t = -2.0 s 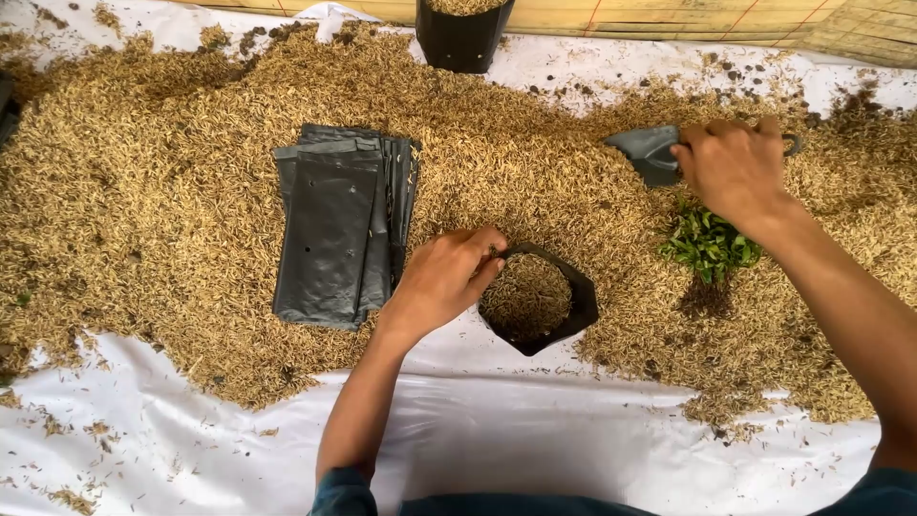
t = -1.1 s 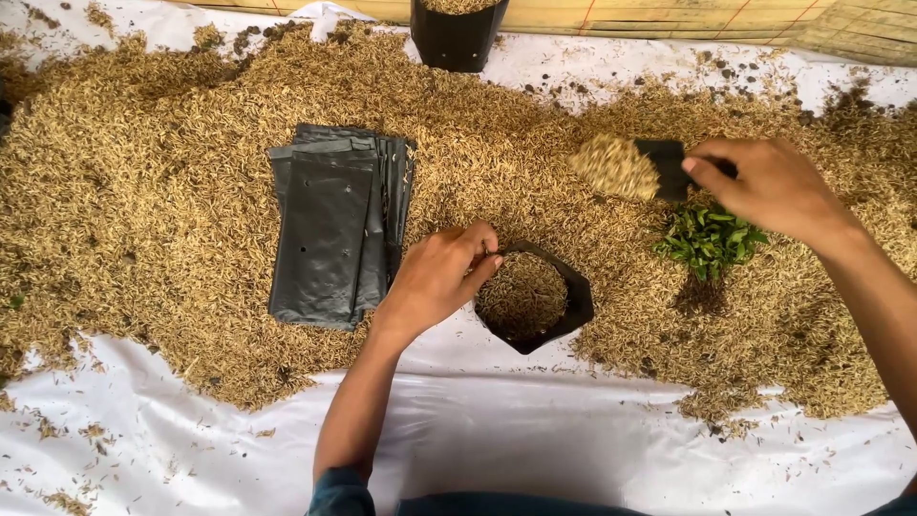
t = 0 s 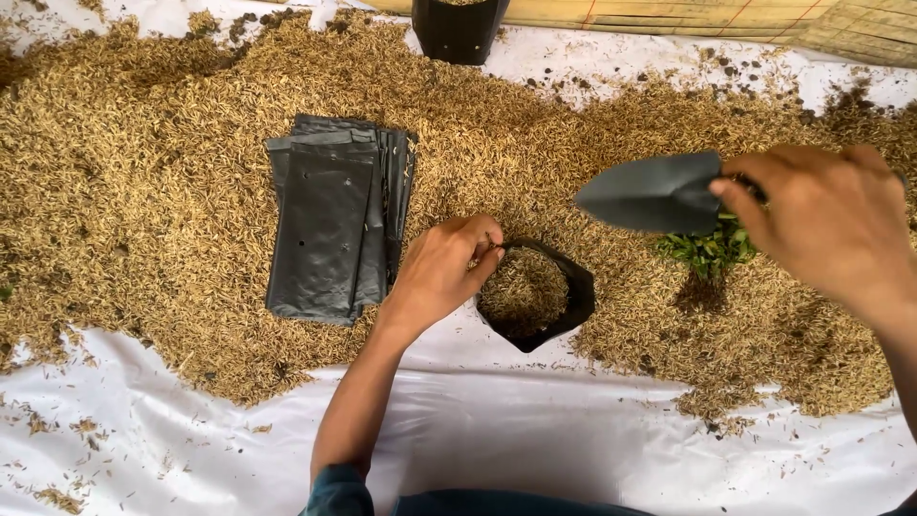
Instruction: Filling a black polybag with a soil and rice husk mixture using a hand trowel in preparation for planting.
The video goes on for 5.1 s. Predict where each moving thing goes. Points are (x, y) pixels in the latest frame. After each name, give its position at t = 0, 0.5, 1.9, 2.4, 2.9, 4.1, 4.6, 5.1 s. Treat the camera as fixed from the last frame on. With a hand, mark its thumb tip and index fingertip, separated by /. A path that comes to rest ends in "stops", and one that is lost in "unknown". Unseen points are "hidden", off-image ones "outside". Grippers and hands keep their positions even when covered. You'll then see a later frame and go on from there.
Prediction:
dark grey hand trowel: (711, 191) (689, 120) (661, 206) (653, 268) (700, 243) (616, 282) (587, 297) (605, 324)
left hand: (491, 252)/(495, 249) (495, 253)/(501, 249) (490, 247)/(494, 246) (489, 248)/(498, 240) (495, 240)/(500, 239) (511, 258)/(519, 257) (521, 260)/(531, 245) (522, 262)/(530, 241)
right hand: (720, 179)/(729, 161) (688, 122)/(706, 122) (670, 207)/(666, 195) (650, 263)/(684, 247) (707, 249)/(709, 238) (614, 288)/(617, 293) (574, 296)/(573, 297) (595, 326)/(601, 336)

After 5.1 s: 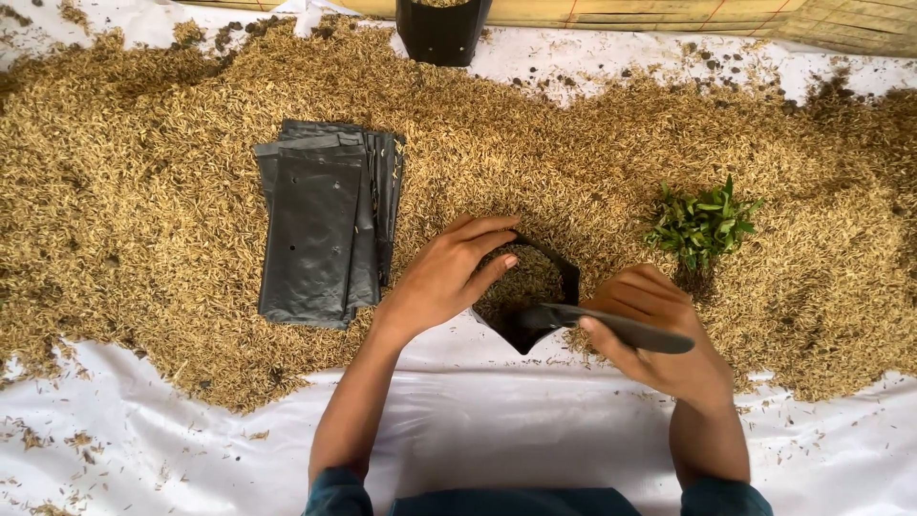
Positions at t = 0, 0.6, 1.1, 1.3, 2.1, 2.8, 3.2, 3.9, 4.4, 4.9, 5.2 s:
dark grey hand trowel: (595, 321) (592, 292) (578, 301) (567, 309) (565, 350) (560, 344) (550, 323) (568, 350) (587, 350) (583, 348) (586, 336)
left hand: (510, 262)/(518, 241) (507, 261)/(518, 237) (506, 257)/(519, 236) (505, 256)/(518, 234) (507, 265)/(517, 239) (516, 267)/(524, 246) (513, 249)/(521, 243) (528, 261)/(522, 252) stops
right hand: (584, 323)/(591, 333) (599, 298)/(597, 297) (587, 307)/(573, 286) (570, 312)/(556, 291) (561, 353)/(547, 339) (556, 351)/(547, 332) (547, 331)/(539, 307) (560, 352)/(554, 336) (576, 357)/(570, 342) (581, 352)/(573, 326) (586, 336)/(577, 313)

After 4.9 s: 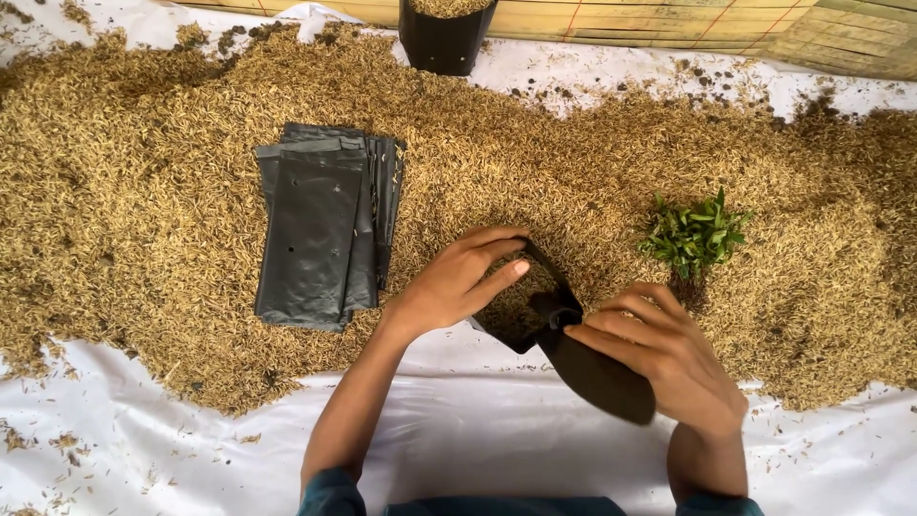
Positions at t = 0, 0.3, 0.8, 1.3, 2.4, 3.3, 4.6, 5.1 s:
dark grey hand trowel: (580, 353) (583, 341) (581, 336) (570, 351) (554, 336) (574, 356) (575, 356) (568, 332)
right hand: (579, 357)/(571, 331) (583, 342)/(574, 318) (585, 332)/(575, 317) (562, 348)/(559, 340) (546, 335)/(542, 316) (564, 360)/(563, 348) (565, 349)/(572, 344) (559, 338)/(567, 327)

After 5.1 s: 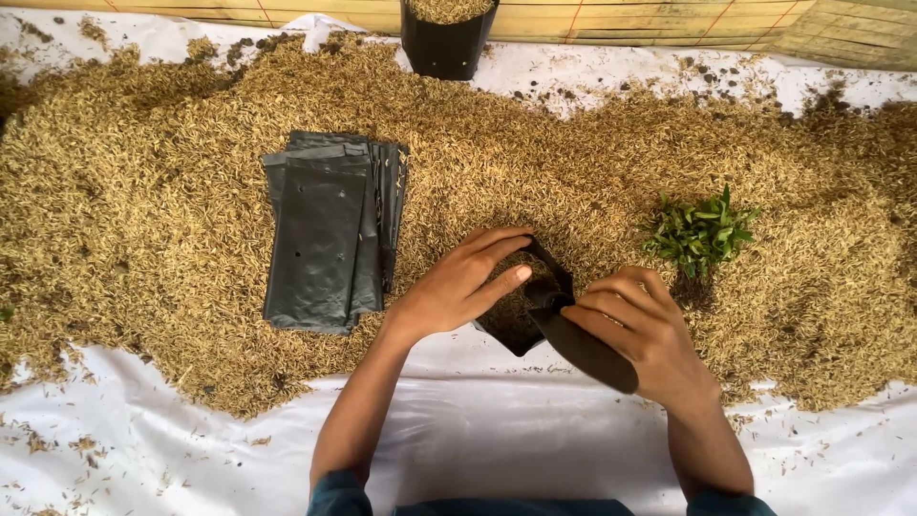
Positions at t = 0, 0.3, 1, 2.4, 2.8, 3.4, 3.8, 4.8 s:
dark grey hand trowel: (570, 331) (583, 347) (564, 331) (617, 185) (604, 173) (623, 174) (610, 257) (651, 166)
left hand: (530, 271)/(530, 243) (529, 270)/(529, 240) (531, 270)/(533, 241) (530, 273)/(530, 243) (529, 272)/(529, 242) (515, 265)/(525, 248) stops
right hand: (561, 337)/(569, 326) (569, 347)/(575, 338) (552, 339)/(557, 312) (627, 189)/(630, 182) (613, 175)/(609, 168) (628, 169)/(626, 158) (607, 258)/(612, 235) (644, 167)/(655, 159)

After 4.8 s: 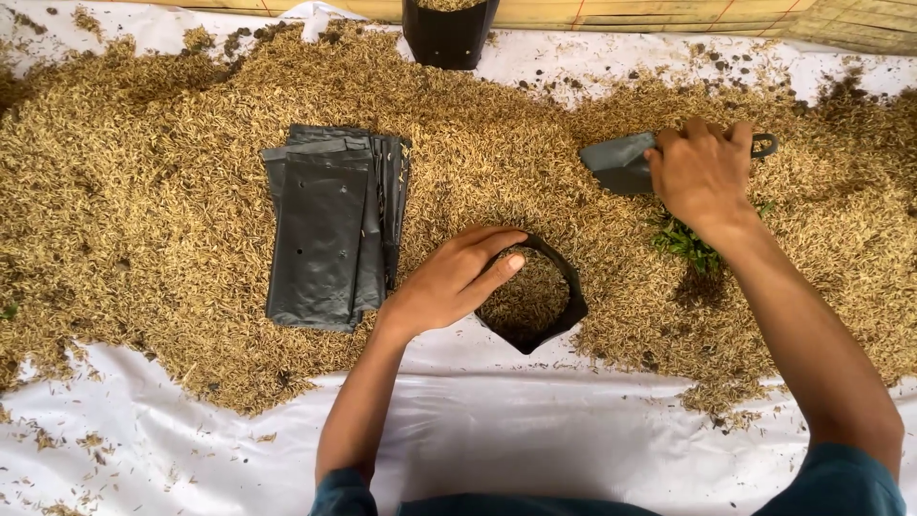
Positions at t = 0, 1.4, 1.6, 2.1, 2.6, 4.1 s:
dark grey hand trowel: (659, 159) (632, 224) (612, 247) (606, 258) (728, 260) (614, 235)
left hand: (519, 262)/(527, 236) (436, 217)/(494, 205) (433, 276)/(469, 236) (528, 341)/(468, 256) stops
right hand: (652, 160)/(663, 152) (635, 215)/(635, 217) (612, 242)/(619, 242) (587, 242)/(624, 242) (703, 240)/(755, 256) (599, 229)/(624, 207)

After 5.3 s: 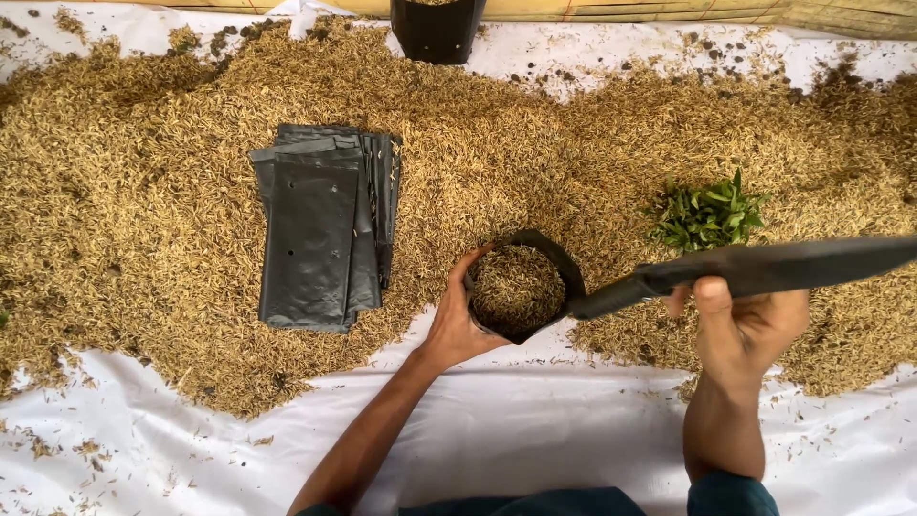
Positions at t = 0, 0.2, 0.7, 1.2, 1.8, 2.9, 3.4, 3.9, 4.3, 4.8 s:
dark grey hand trowel: (724, 272) (674, 286) (639, 289) (607, 283) (590, 294) (606, 352) (612, 348) (633, 280) (623, 259) (600, 274)
right hand: (711, 282)/(727, 279) (648, 296)/(646, 264) (639, 297)/(624, 294) (613, 277)/(597, 268) (594, 297)/(579, 286) (624, 366)/(589, 337) (618, 358)/(600, 331) (636, 285)/(629, 266) (624, 259)/(609, 263) (602, 275)/(588, 266)

